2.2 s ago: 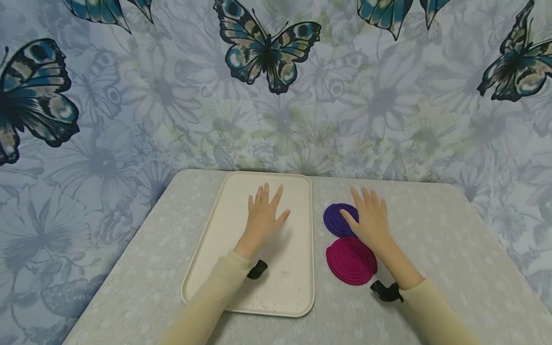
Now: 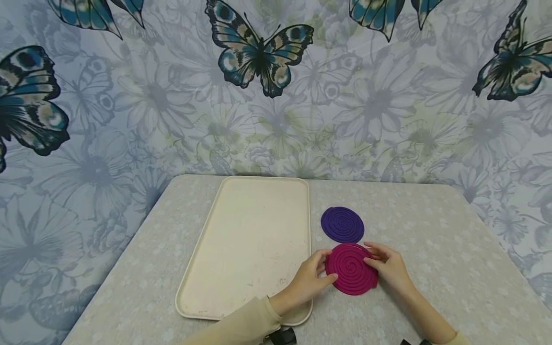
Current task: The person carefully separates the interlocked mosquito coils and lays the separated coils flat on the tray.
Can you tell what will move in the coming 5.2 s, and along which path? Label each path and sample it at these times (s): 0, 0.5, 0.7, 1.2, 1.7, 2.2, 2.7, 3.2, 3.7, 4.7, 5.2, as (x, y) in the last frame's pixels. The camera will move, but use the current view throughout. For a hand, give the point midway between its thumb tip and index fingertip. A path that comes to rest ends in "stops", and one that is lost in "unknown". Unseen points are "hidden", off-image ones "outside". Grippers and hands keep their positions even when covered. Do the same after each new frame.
magenta mosquito coil: (350, 268) (347, 252) (336, 235) (312, 196) (304, 206) (309, 195) (306, 192) (304, 189) (309, 191) (302, 184) (301, 186)
magenta mosquito coil: (352, 268) (349, 252) (337, 235) (314, 196) (306, 206) (311, 195) (310, 190) (311, 187) (318, 189) (314, 184) (316, 185)
left hand: (328, 262) (320, 246) (310, 228) (286, 193) (281, 190) (284, 189) (291, 194) (295, 193) (301, 197) (281, 186) (276, 184)
right hand: (357, 250) (354, 236) (345, 221) (325, 190) (312, 195) (315, 191) (311, 188) (310, 186) (316, 183) (322, 185) (324, 186)

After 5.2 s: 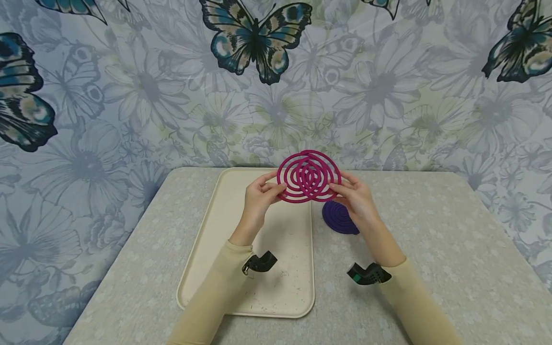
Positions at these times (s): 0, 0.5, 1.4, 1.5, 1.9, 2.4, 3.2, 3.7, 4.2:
magenta mosquito coil: (300, 178) (299, 180) (297, 185) (299, 188) (301, 200) (296, 191) (280, 173) (275, 171) (260, 178)
magenta mosquito coil: (317, 176) (319, 177) (324, 183) (326, 186) (336, 195) (329, 188) (320, 177) stops
left hand: (275, 177) (274, 176) (274, 177) (274, 179) (280, 186) (273, 179) (255, 171) (249, 168) (237, 176)
right hand: (324, 178) (329, 175) (332, 176) (333, 177) (339, 179) (339, 173) (329, 177) (339, 170) (336, 172)

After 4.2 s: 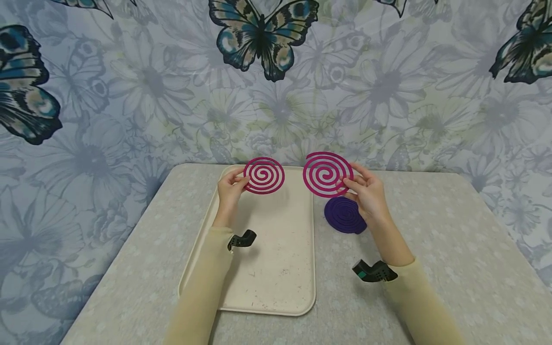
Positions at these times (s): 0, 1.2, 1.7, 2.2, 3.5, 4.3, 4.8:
magenta mosquito coil: (263, 175) (244, 191) stops
magenta mosquito coil: (328, 174) (311, 188) (289, 188) (285, 191) stops
left hand: (240, 173) (218, 182) (224, 180) (228, 178) (309, 199) (323, 209) (318, 205)
right hand: (340, 170) (322, 182) (298, 183) (290, 183) (347, 197) (355, 203) (355, 201)

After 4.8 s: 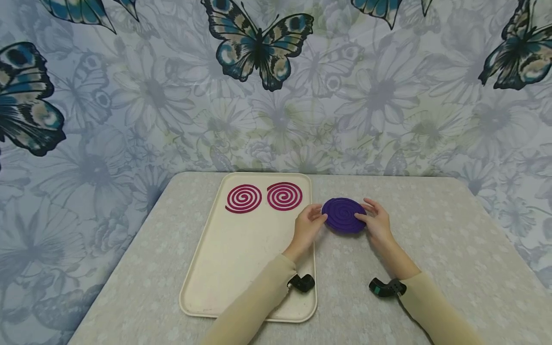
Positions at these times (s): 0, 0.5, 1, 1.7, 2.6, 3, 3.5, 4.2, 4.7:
purple mosquito coil: (343, 216) (334, 201) (320, 201) (314, 199) (318, 197) (311, 202) (311, 202) (302, 200) (303, 202)
purple mosquito coil: (345, 216) (336, 201) (322, 201) (318, 199) (321, 197) (319, 202) (317, 202) (333, 194) (337, 194)
left hand: (318, 210) (311, 200) (306, 208) (304, 205) (306, 206) (307, 209) (306, 208) (286, 198) (284, 196)
right hand: (353, 206) (345, 191) (330, 192) (319, 192) (319, 194) (316, 198) (312, 200) (332, 190) (338, 188)

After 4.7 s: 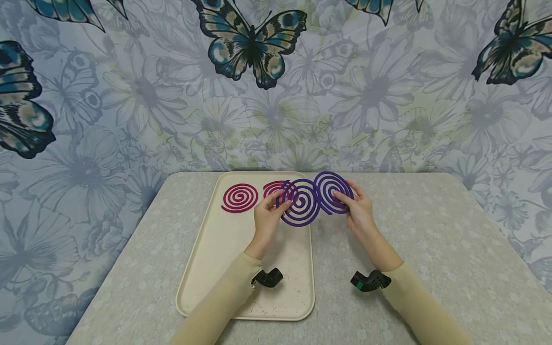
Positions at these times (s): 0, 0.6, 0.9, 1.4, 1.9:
purple mosquito coil: (298, 202) (288, 205) (267, 214) (241, 231) (232, 231)
purple mosquito coil: (333, 193) (331, 195) (328, 198) (320, 205) (303, 221)
left hand: (280, 195) (267, 195) (246, 204) (223, 218) (214, 221)
right hand: (334, 186) (333, 188) (329, 189) (321, 196) (304, 209)

